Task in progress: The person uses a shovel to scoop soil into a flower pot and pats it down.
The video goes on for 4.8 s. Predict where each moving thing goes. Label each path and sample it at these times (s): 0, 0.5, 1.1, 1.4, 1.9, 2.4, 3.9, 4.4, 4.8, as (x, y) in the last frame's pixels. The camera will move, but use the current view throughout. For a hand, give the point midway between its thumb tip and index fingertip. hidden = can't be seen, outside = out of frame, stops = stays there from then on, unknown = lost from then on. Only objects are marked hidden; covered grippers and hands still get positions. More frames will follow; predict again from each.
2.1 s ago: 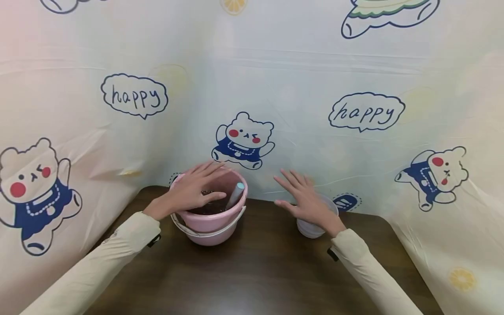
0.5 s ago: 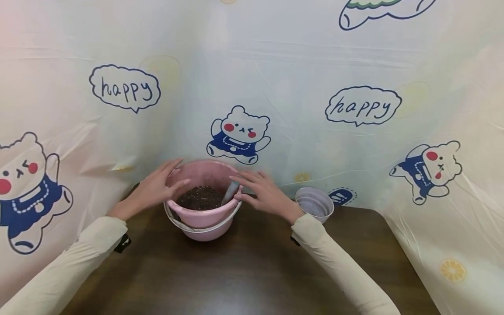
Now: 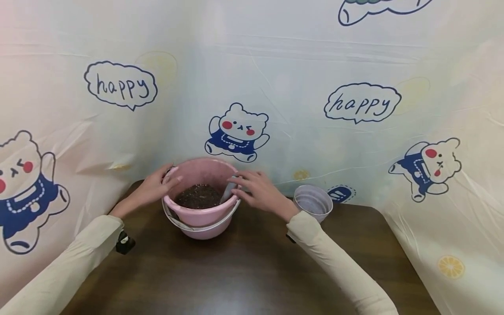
small light blue shovel: (228, 192) (241, 195) (244, 202) (245, 204) (248, 203) (245, 194) (245, 197) (239, 193) (243, 185)
pink bucket of soil: (202, 200) (213, 203) (220, 205) (221, 205) (225, 206) (226, 205) stops
left hand: (169, 170) (177, 178) (185, 179) (188, 180) (191, 185) stops
right hand: (222, 188) (231, 189) (235, 204) (238, 201) (238, 196) (243, 189) (244, 193) (243, 191) (246, 186)

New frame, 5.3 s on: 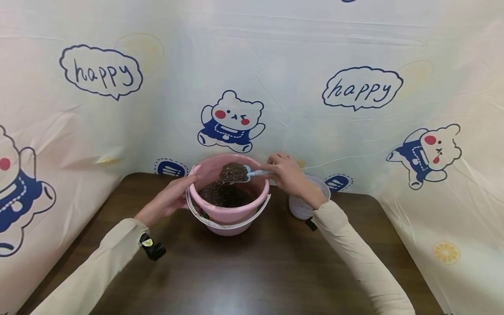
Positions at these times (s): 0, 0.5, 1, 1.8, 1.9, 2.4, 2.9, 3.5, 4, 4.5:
small light blue shovel: (250, 173) (263, 170) (276, 167) (310, 171) (313, 173) (322, 184) (322, 190) (308, 193) (306, 189) (308, 183)
right hand: (253, 174) (267, 172) (282, 169) (316, 174) (320, 176) (329, 185) (326, 191) (309, 192) (313, 185) (318, 180)

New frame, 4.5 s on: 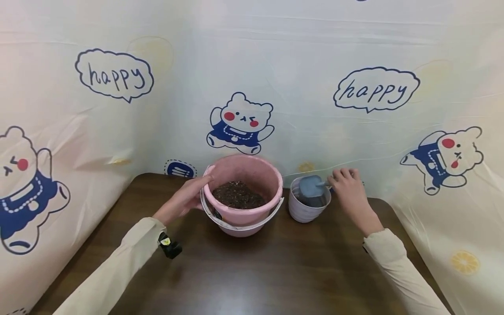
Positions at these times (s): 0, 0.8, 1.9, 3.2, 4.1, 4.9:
small light blue shovel: (318, 186) (297, 162) (263, 177) (248, 190) (248, 192) (245, 193)
right hand: (328, 183) (309, 165) (271, 167) (254, 184) (249, 186) (248, 188)

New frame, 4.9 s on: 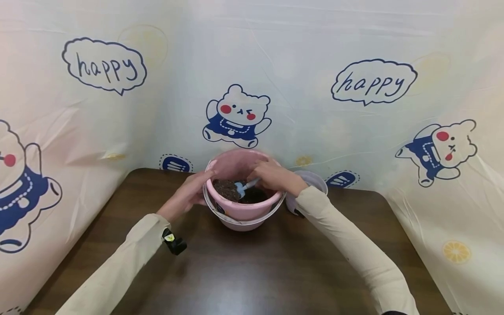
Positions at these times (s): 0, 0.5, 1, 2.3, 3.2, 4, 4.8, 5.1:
small light blue shovel: (243, 188) (243, 185) (248, 179) (267, 164) (297, 161) (316, 168) (326, 180) (326, 179)
right hand: (245, 183) (244, 181) (251, 179) (273, 168) (302, 164) (321, 173) (332, 180) (334, 176)

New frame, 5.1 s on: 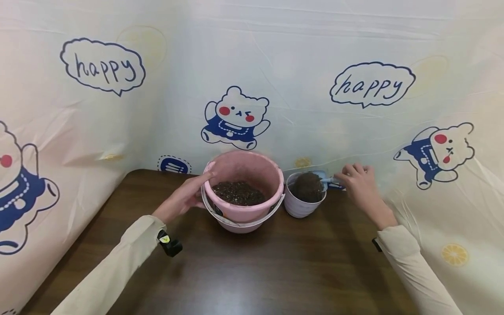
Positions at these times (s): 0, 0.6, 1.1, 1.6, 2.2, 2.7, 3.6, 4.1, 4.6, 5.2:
small light blue shovel: (324, 181) (326, 174) (320, 167) (307, 162) (280, 165) (268, 169) (256, 186) (254, 187) (246, 187) (244, 189)
right hand: (333, 178) (338, 170) (328, 169) (318, 165) (292, 162) (278, 162) (253, 172) (251, 178) (247, 182) (245, 182)

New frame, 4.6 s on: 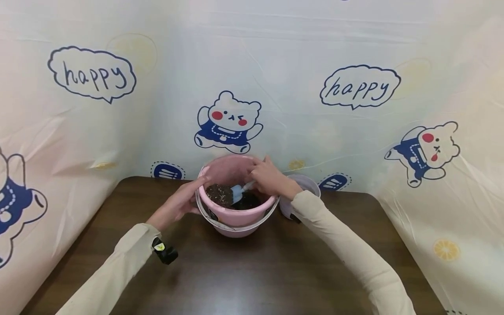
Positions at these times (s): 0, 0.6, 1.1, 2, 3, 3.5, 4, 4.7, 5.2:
small light blue shovel: (240, 191) (239, 192) (235, 192) (236, 190) (246, 176) (255, 170) (267, 167) (292, 169) (306, 171)
right hand: (241, 185) (239, 186) (236, 190) (235, 187) (250, 176) (259, 171) (272, 168) (297, 172) (311, 174)

